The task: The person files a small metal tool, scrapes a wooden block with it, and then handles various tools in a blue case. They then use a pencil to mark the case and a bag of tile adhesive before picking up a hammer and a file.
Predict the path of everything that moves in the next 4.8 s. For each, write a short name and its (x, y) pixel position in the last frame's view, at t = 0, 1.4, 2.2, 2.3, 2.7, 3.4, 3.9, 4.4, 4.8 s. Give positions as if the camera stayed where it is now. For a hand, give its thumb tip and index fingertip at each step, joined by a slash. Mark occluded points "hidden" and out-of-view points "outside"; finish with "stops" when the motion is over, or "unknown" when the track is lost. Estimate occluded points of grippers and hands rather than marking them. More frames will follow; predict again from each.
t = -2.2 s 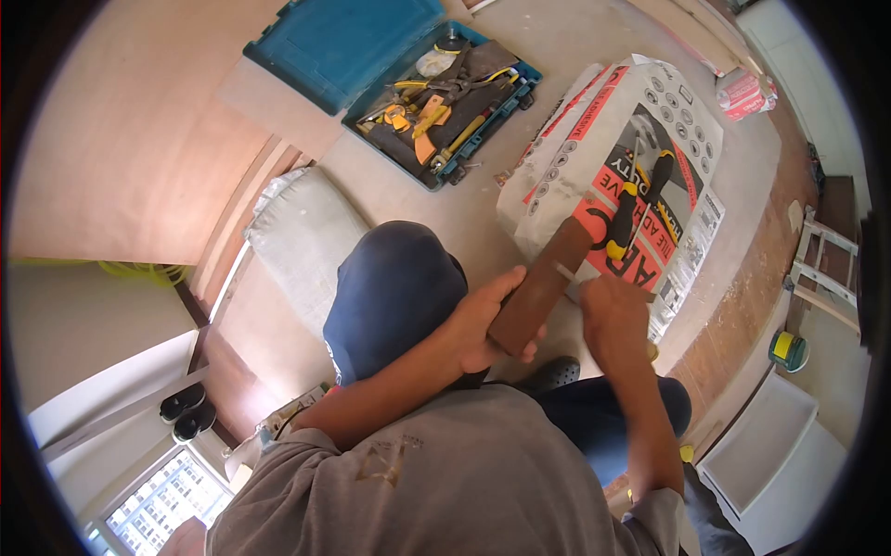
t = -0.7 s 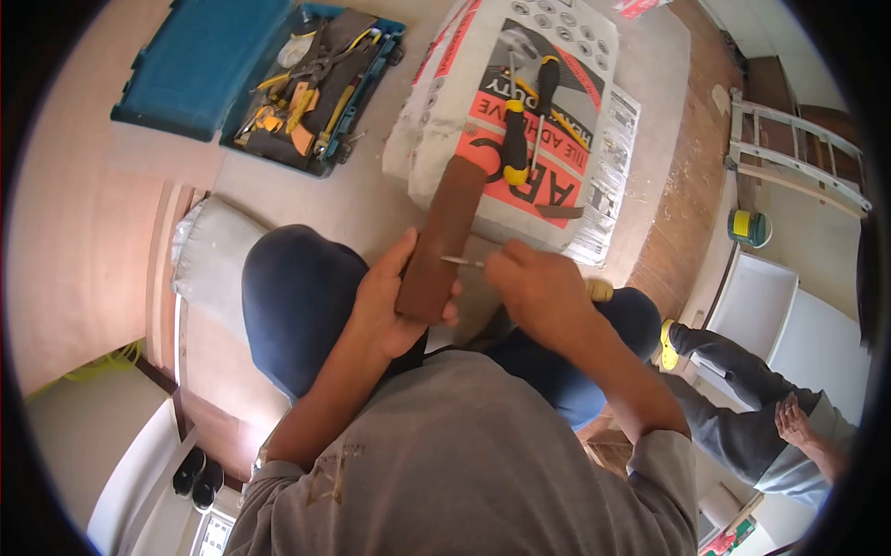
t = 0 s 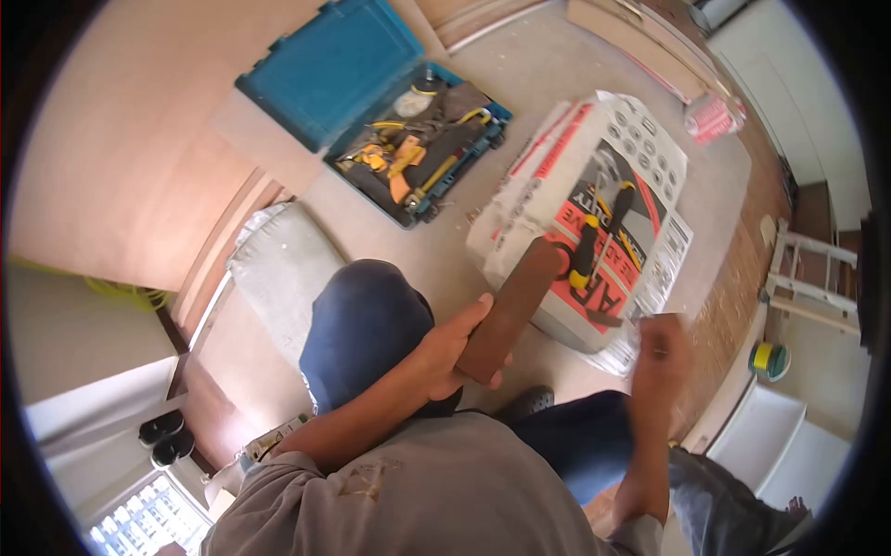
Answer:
brown rectangular sharpening block: (510, 311) hidden (396, 113) stops
small chisel with wooden handle: (651, 338) (690, 400) (624, 333) (583, 273) (439, 173) (362, 129) (353, 134) stops
left hand: (478, 289)/(510, 313) (388, 119)/(387, 118) (479, 262)/(498, 228) (527, 303)/(555, 246) (418, 129)/(416, 130) (367, 121)/(365, 115) (443, 160)/(442, 150) (443, 153)/(440, 130) (433, 142)/(434, 113)
right hand: (633, 335)/(632, 332) (713, 367)/(714, 373) (695, 273)/(681, 270) (665, 219)/(645, 217) (662, 278)/(649, 258) (702, 396)/(697, 390) (691, 381)/(685, 377) (686, 391)/(679, 387) (684, 398)/(678, 395)

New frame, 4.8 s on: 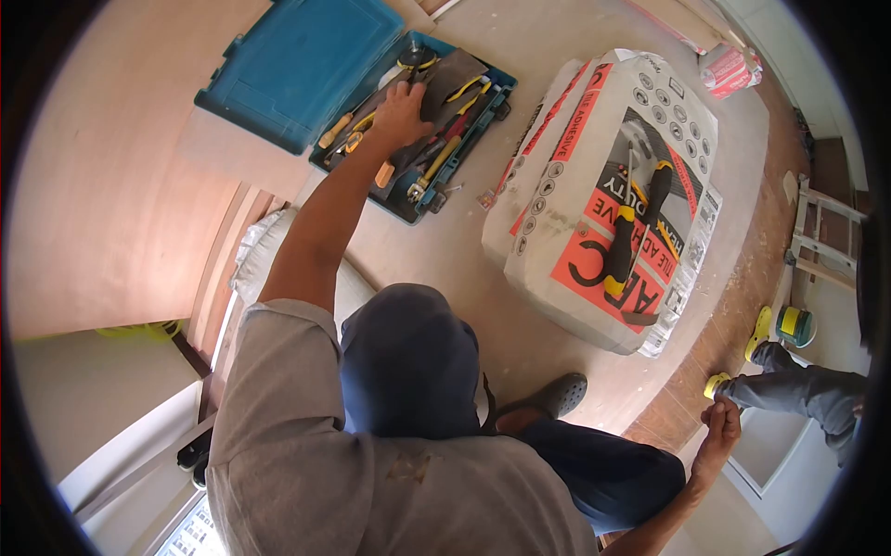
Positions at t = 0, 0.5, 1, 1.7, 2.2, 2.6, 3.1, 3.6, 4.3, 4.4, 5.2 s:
pointed hand saw with orange handle: hidden hidden hidden (393, 134) (393, 134) (393, 134) (393, 134) (393, 134) (399, 110) (397, 115) (399, 120)
tin snips with yellow handles: (389, 108) (389, 108) (389, 108) (389, 108) (389, 108) (389, 108) (389, 108) (405, 93) hidden hidden hidden
left hand: (429, 123)/(425, 90) (432, 131)/(447, 112) (426, 137)/(423, 132) (428, 146)/(432, 127) (467, 177)/(465, 154) (437, 186)/(435, 167) (357, 185)/(343, 172) (426, 114)/(399, 98) (430, 113)/(419, 100) (436, 117)/(427, 101) (407, 118)/(402, 114)
right hand: (720, 400)/(714, 395) (718, 398)/(711, 395) (715, 391)/(710, 388) (715, 386)/(709, 383) (725, 375)/(717, 371) (740, 354)/(733, 344) (747, 321)/(741, 311) (775, 358)/(767, 343) (768, 288)/(757, 287) (762, 284)/(752, 286) (748, 307)/(739, 310)

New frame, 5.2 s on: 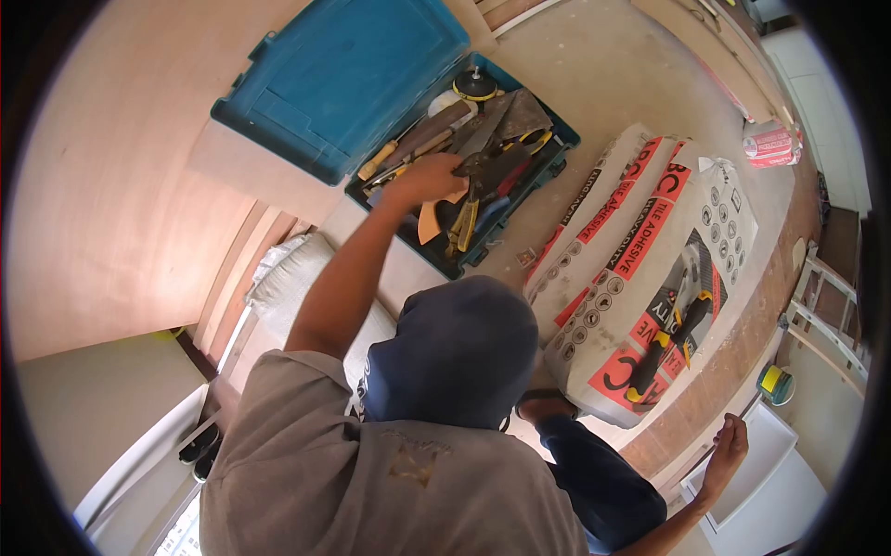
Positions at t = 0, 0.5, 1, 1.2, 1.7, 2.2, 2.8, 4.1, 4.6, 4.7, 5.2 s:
pointed hand saw with orange handle: (457, 164) (457, 164) (457, 164) (457, 164) (458, 178) (468, 184) (461, 197) (435, 109) (442, 106) stops
tin snips with yellow handles: hidden hidden hidden hidden (427, 163) (450, 167) (448, 167) (401, 72) (412, 101) stops
metal try square with dark blue stock: (392, 202) (392, 202) (392, 202) (392, 202) (392, 202) (392, 202) (392, 202) (392, 202) (411, 191) (411, 194) (377, 141)
dark tapered saw blade: (493, 172) (493, 172) (493, 172) (493, 172) (493, 172) (493, 172) (493, 172) (493, 172) (474, 179) (473, 180) (403, 93)
orange-yellow tape measure: (407, 190) (407, 190) (407, 190) (407, 190) (407, 190) (430, 214) hidden (428, 238) stops
left hand: (468, 175)/(460, 163) (474, 178)/(450, 161) (479, 169)/(441, 140) (479, 169)/(439, 139) (482, 187)/(462, 160) (485, 193)/(479, 163) (480, 193)/(476, 168) (438, 94)/(437, 69) (444, 200)/(427, 182) (441, 204)/(428, 187) (396, 130)/(366, 131)

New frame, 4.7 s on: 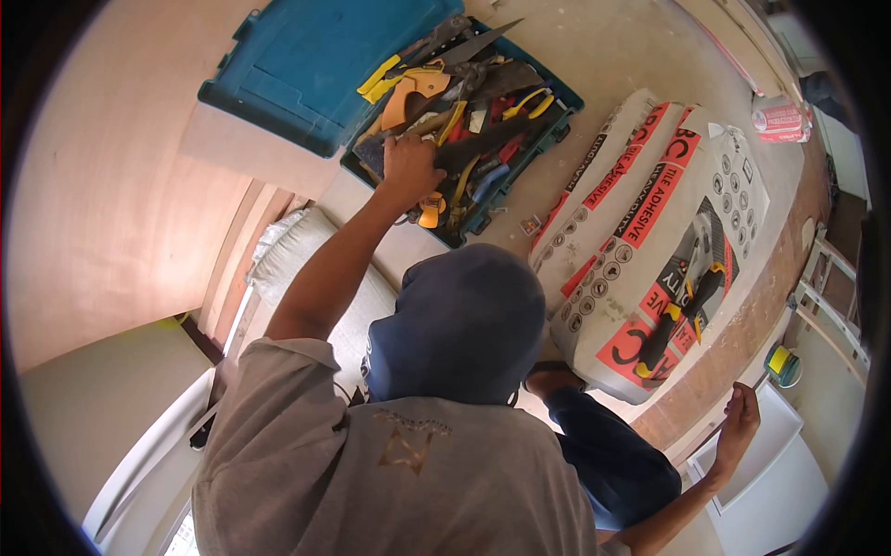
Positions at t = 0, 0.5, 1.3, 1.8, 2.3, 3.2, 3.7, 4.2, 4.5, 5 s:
metal try square with dark blue stock: (406, 161) (368, 107) (387, 113) (399, 117) (382, 111) (451, 164) (444, 159) (437, 154) stops
dark tapered saw blade: (473, 146) (395, 60) (439, 75) (447, 82) (421, 71) (492, 128) (521, 130) stops
worn gray-brown sandpaper piece: (507, 79) (507, 79) (507, 79) (507, 79) (507, 79) (507, 79) (526, 91) (485, 63) (503, 53) (490, 124)
left hand: (440, 172)/(426, 154) (389, 97)/(359, 100) (415, 117)/(387, 107) (425, 119)/(401, 107) (404, 113)/(377, 115) (460, 161)/(445, 148) (555, 81)/(526, 52) (490, 35)/(485, 30) (497, 20)/(497, 16) (477, 86)/(485, 78)
right hand: (740, 387)/(734, 384) (740, 390)/(735, 387) (737, 395)/(731, 392) (736, 395)/(730, 392) (737, 394)/(733, 391) (733, 397)/(729, 396) (730, 407)/(728, 404) stops

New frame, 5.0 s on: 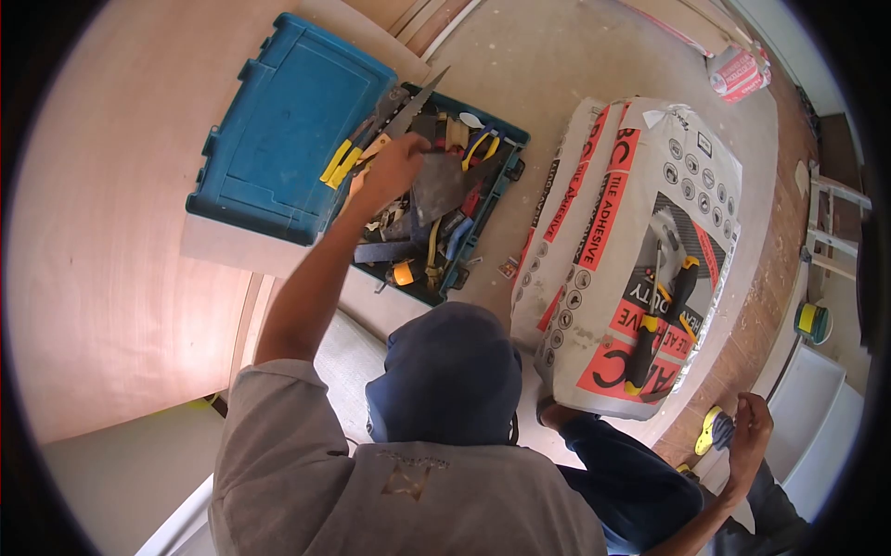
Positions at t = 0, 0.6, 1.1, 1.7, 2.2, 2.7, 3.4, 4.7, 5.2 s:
metal try square with dark blue stock: (414, 229) (414, 229) (385, 227) (383, 221) (368, 214) (359, 226) (375, 201) (383, 225) (384, 229)
dark tapered saw blade: (466, 181) hidden hidden (407, 209) (390, 205) (375, 200) (395, 193) (393, 210) (374, 220)
left hand: (416, 153)/(423, 143) (461, 185)/(447, 169) (437, 215)/(415, 192) (385, 205)/(380, 203) (371, 196)/(366, 195) (359, 202)/(360, 210) (384, 208)/(382, 209) (385, 204)/(379, 205) (378, 133)/(360, 117)

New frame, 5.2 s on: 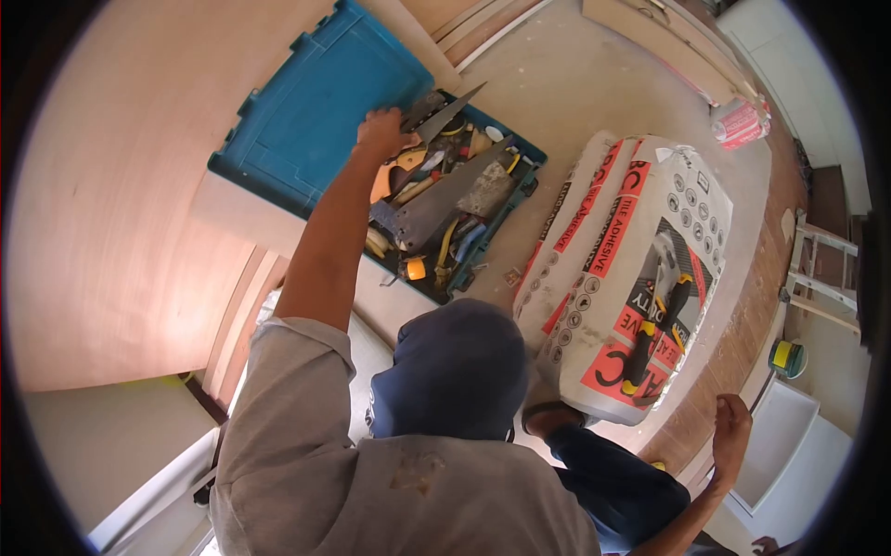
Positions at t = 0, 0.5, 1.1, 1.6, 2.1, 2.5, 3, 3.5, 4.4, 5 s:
pointed hand saw with orange handle: (415, 143) (422, 141) (415, 138) (413, 142) (411, 141) (412, 141) (372, 128) (408, 194) stops
tin snips with yellow handles: (394, 129) (419, 148) (442, 211) (442, 211) (442, 211) (442, 211) (442, 211) (442, 211) hidden hidden
thin yellow pencil: hidden hidden hidden hidden hidden hidden hidden hidden (674, 320) (655, 329)
left hand: (412, 130)/(396, 112) (443, 146)/(425, 137) (427, 151)/(417, 140) (414, 141)/(408, 137) (420, 155)/(416, 149) (427, 135)/(411, 127) (378, 102)/(374, 105) (405, 168)/(400, 159) (645, 297)/(668, 296) (642, 296)/(654, 302)
right hand: (724, 399)/(721, 400) (722, 400)/(720, 401) (721, 397)/(718, 399) (721, 396)/(718, 397) (719, 398)/(716, 399) (719, 398)/(717, 399) (719, 401)/(716, 400) (720, 393)/(717, 391) (675, 328)/(682, 323) (669, 335)/(682, 315)

